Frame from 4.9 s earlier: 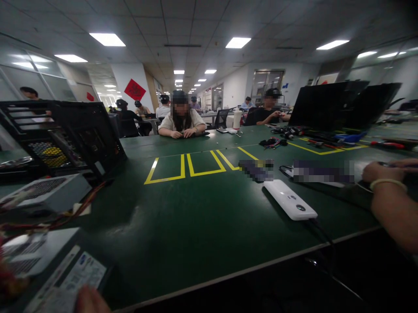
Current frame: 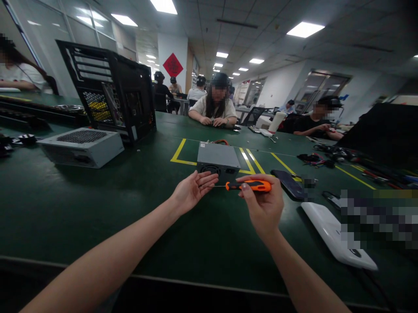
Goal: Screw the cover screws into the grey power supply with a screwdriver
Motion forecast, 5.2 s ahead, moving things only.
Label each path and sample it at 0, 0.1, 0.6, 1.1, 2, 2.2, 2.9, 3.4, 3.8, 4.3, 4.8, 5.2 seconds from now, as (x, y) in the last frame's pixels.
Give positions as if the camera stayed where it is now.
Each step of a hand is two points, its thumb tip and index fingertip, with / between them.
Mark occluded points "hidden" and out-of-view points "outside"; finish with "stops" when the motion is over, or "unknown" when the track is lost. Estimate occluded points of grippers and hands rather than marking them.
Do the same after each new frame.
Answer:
orange and black screwdriver: (243, 186) (243, 186) (243, 186) (237, 191) (247, 186) (248, 186) (249, 186) (237, 197) (227, 212) (221, 233) (227, 224) (233, 205)
left hand: (199, 171)/(211, 172) (199, 172)/(213, 173) (201, 172)/(216, 175) (202, 172)/(217, 176) (209, 183)/(212, 182) (209, 184)/(211, 181) (209, 184)/(211, 179) (207, 183)/(211, 176) (204, 179)/(206, 173) (211, 186)/(214, 182) (209, 180)/(214, 187) (212, 183)/(214, 187)
right hand: (243, 187)/(250, 177) (243, 187)/(250, 178) (244, 186)/(252, 178) (238, 193)/(245, 182) (248, 187)/(257, 178) (249, 188)/(258, 179) (249, 188)/(259, 180) (235, 202)/(242, 195) (228, 221)/(226, 209) (216, 223)/(216, 222) (222, 212)/(222, 212) (229, 196)/(230, 196)

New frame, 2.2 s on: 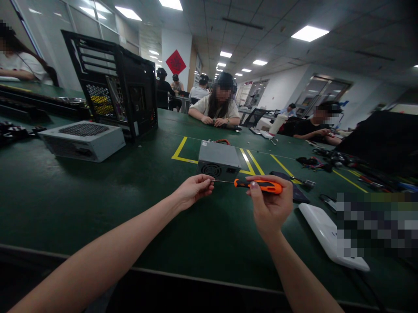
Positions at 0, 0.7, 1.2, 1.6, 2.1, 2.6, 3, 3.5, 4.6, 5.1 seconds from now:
orange and black screwdriver: (251, 184) (251, 185) (240, 195) (228, 209) (222, 229) (228, 221) (234, 203) (233, 201) (231, 199) (230, 198)
left hand: (211, 182)/(213, 179) (210, 182)/(213, 177) (209, 181)/(213, 174) (206, 177)/(208, 171) (213, 184)/(216, 180) (211, 178)/(215, 185) (213, 181)/(215, 185) (214, 182)/(215, 185) (214, 182)/(216, 185) (219, 173)/(226, 164)
right hand: (251, 186)/(261, 178) (251, 186)/(262, 179) (237, 200)/(245, 193) (229, 218)/(228, 207) (218, 219)/(217, 219) (224, 209)/(223, 209) (230, 194)/(231, 195) (229, 192)/(230, 192) stops

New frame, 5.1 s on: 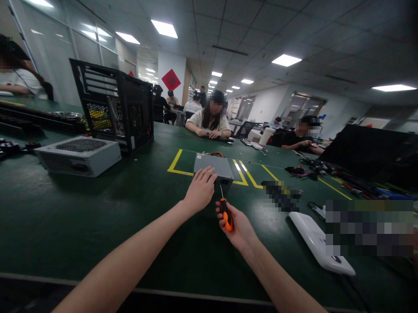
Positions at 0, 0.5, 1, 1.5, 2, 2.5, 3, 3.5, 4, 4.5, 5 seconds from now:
orange and black screwdriver: (225, 210) (225, 211) (227, 212) (227, 211) (227, 211) (225, 212) (224, 212) (221, 217) (223, 214) stops
left hand: (213, 186)/(220, 177) (209, 189)/(217, 175) (209, 190)/(217, 177) (210, 194)/(217, 187) (208, 194)/(218, 185) (208, 193)/(219, 184) (209, 193)/(219, 184) (219, 191)/(222, 188) (218, 191)/(223, 187) unknown
right hand: (225, 203)/(221, 203) (225, 203)/(221, 204) (225, 203)/(221, 205) (225, 201)/(222, 204) (224, 203)/(222, 206) (224, 204)/(220, 206) (225, 204)/(219, 205) (222, 203)/(222, 203) (283, 185)/(286, 183) (277, 192)/(290, 185) (219, 209)/(223, 199)

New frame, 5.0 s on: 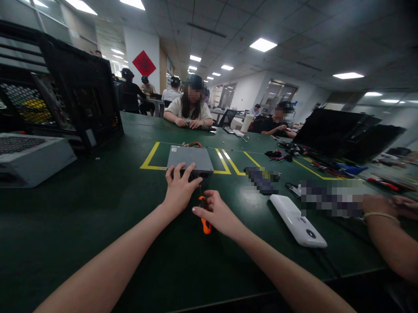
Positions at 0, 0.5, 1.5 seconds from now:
left hand: (197, 185)/(202, 179) (189, 183)/(196, 178) (188, 188)/(199, 180)
right hand: (196, 207)/(203, 194) (202, 201)/(203, 200) (206, 199)/(201, 202)

